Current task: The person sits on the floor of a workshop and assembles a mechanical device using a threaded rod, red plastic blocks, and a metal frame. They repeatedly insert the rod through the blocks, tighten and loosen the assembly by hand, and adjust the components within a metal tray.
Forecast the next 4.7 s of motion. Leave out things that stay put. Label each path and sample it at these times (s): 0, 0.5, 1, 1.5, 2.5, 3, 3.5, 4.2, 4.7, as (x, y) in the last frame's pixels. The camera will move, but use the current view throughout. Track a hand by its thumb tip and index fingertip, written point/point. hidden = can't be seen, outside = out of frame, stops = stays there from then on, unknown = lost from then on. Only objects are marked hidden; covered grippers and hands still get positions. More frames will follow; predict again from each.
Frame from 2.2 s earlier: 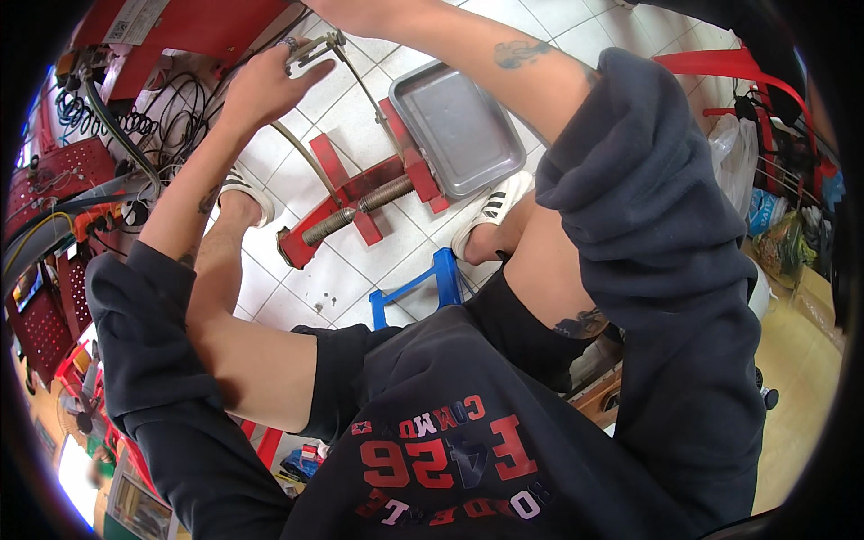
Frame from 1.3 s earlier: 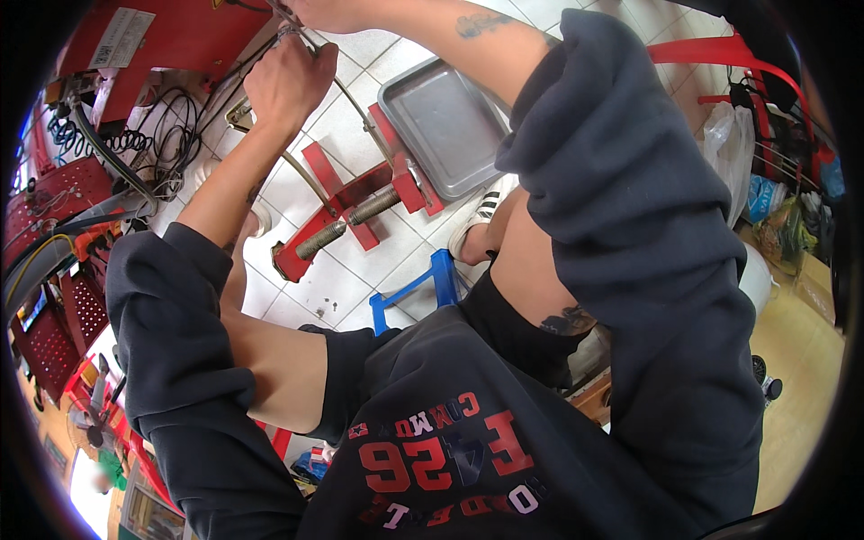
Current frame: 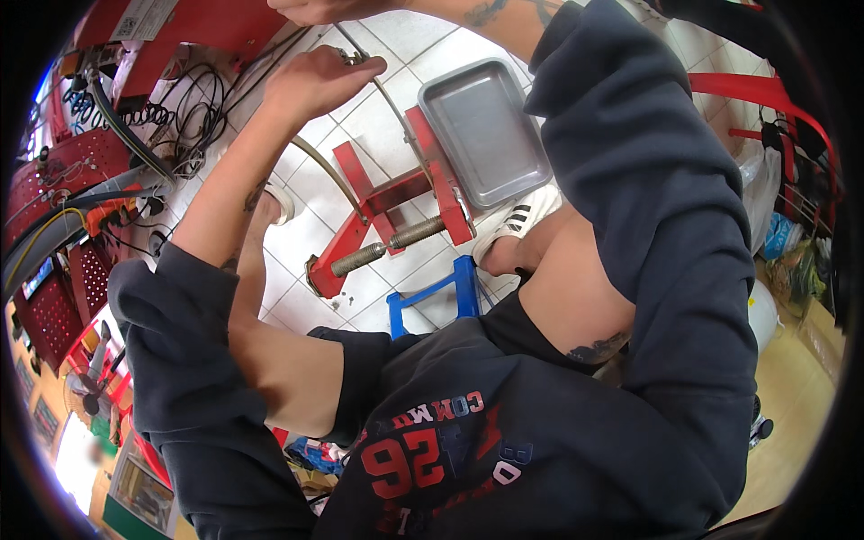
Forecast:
red wheel truing stand with metal frame: (391, 193) (393, 193) (396, 202) (398, 196) (393, 198) (385, 195) (397, 187) (376, 247) (390, 250)
silver wrench with socket end: (347, 38) (344, 33) (363, 56) (361, 101) (391, 76) (522, 144) (508, 169) hidden hidden
left hand: (380, 67)/(334, 82) (375, 68)/(340, 80) (384, 63)/(348, 69) (356, 80)/(315, 84) (349, 61)/(341, 47) (286, 117)/(272, 138) (434, 229)/(414, 220) (403, 147)/(368, 128) (412, 110)/(382, 96)
right hand: (300, 12)/(318, 7) (303, 15)/(301, 14) (285, 9)/(281, 14) (351, 111)/(341, 62) (389, 71)/(390, 86) (517, 141)/(527, 137) (473, 146)/(481, 149) (433, 54)/(447, 101) (422, 83)/(432, 118)

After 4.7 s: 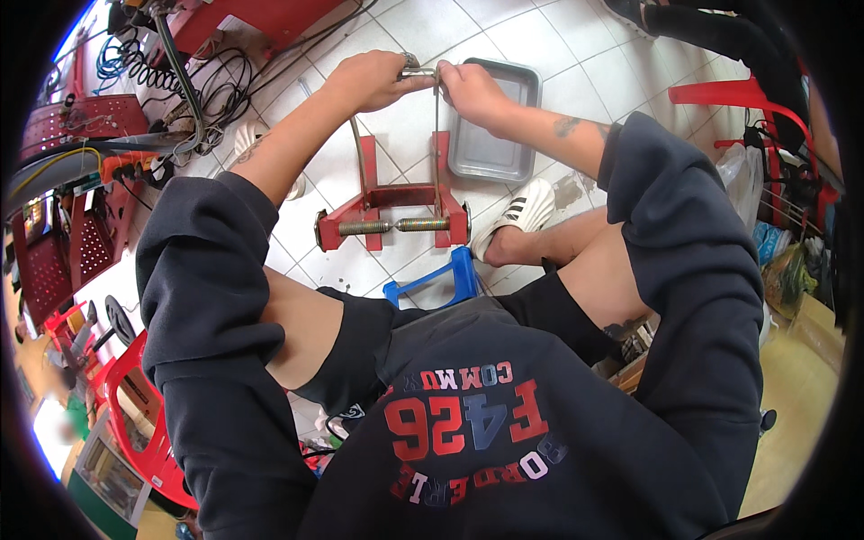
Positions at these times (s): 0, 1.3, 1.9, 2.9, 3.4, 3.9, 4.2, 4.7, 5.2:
red wheel truing stand with metal frame: (402, 194) (371, 156) (393, 185) (407, 193) stops
silver wrench with socket end: hidden hidden (536, 33) (464, 87) (436, 91) (440, 95) (438, 92) (447, 96) (438, 106)
small flat silver wrench: (306, 89) (313, 95) hidden (416, 73) (412, 75) stops
left hand: (430, 84)/(404, 75) (327, 106)/(313, 113) (286, 97)/(280, 97) (423, 81)/(418, 57) (422, 84)/(416, 75) (422, 82)/(413, 74) stops
right hand: (440, 63)/(445, 96) (453, 76)/(456, 102) (526, 41)/(523, 37) (473, 104)/(462, 87) (441, 104)/(432, 99) (444, 104)/(437, 96) (445, 106)/(440, 102) (432, 86)/(431, 96) (427, 121)/(430, 78)

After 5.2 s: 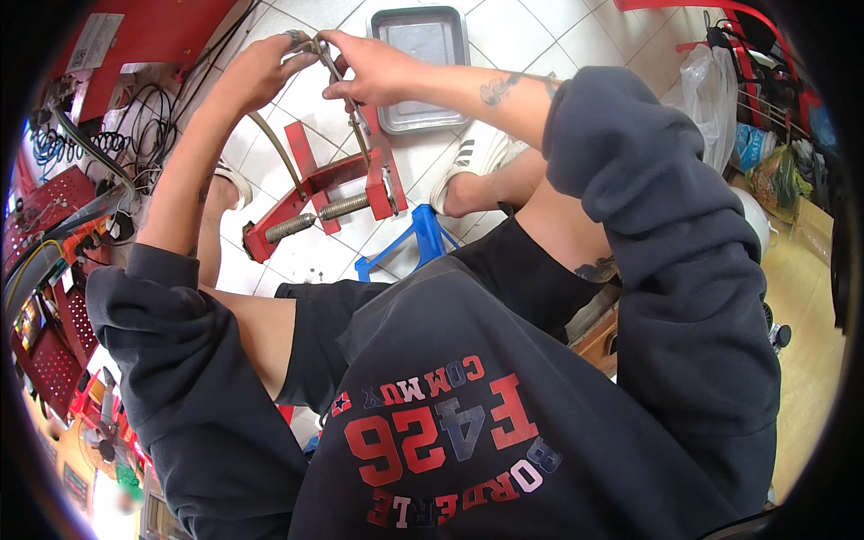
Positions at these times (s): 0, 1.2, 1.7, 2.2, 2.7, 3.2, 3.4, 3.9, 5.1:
silver wrench with socket end: (336, 76) (342, 63) (338, 24) (323, 17) (327, 37) (332, 66) (339, 78) (351, 84) (348, 25)
small flat silver wrench: (298, 51) (299, 49) (290, 50) (301, 67) (298, 71) (296, 76) (296, 78) (311, 60) (307, 65)
left hand: (309, 54)/(303, 47) (312, 49)/(308, 32) (314, 44)/(288, 38) (332, 51)/(316, 51) (336, 49)/(311, 59) (337, 57)/(307, 61) (321, 66)/(311, 56) (335, 41)/(310, 53) (321, 56)/(317, 56)
right hand: (327, 95)/(322, 49) (353, 81)/(350, 70) (342, 18)/(338, 21) outside (302, 33)/(318, 30) (334, 132)/(344, 117) (340, 141)/(350, 110) (357, 121)/(366, 106) (341, 29)/(345, 26)

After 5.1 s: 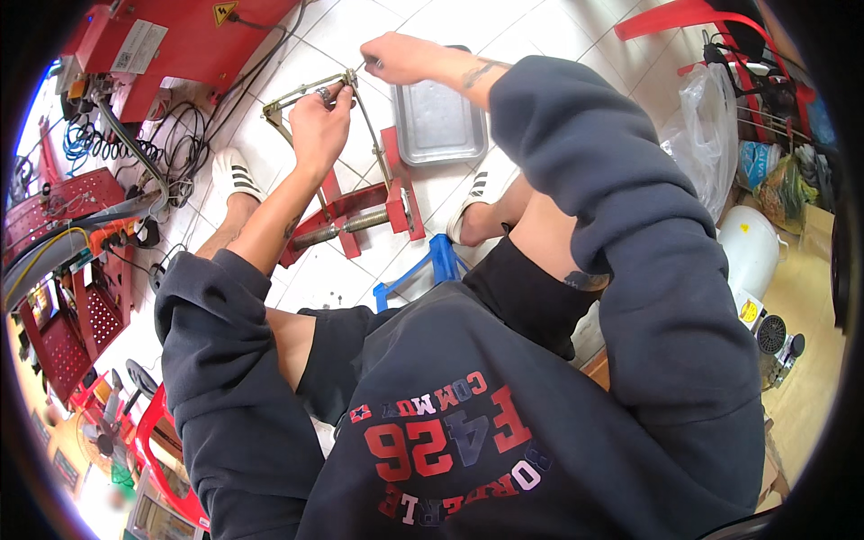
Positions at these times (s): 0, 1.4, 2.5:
right hand: (363, 67)/(366, 64) (343, 80)/(352, 84) (345, 76)/(356, 85)

